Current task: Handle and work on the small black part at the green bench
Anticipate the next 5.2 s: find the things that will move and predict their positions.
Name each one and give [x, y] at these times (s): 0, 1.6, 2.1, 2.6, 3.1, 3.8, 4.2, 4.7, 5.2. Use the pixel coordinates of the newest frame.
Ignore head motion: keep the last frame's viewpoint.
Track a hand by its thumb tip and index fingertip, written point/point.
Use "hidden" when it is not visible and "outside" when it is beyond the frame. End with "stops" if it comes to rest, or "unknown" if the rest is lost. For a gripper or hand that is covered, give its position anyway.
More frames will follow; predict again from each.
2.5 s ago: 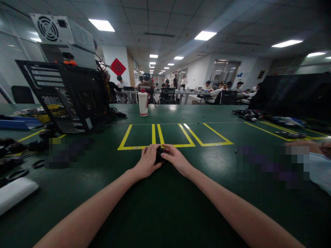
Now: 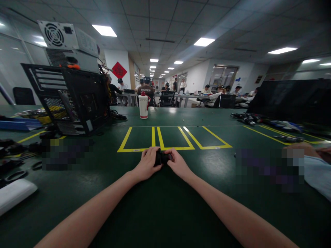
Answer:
small black plastic part: hidden hidden hidden hidden [162, 152] [161, 150] [162, 154] [164, 156] [162, 160]
right hand: [168, 161]/[165, 154] outside [145, 170]/[147, 160] [169, 155]/[169, 152] [167, 149]/[163, 148] [166, 149]/[163, 146] [166, 151]/[164, 147] [167, 158]/[166, 151] [165, 163]/[164, 154]

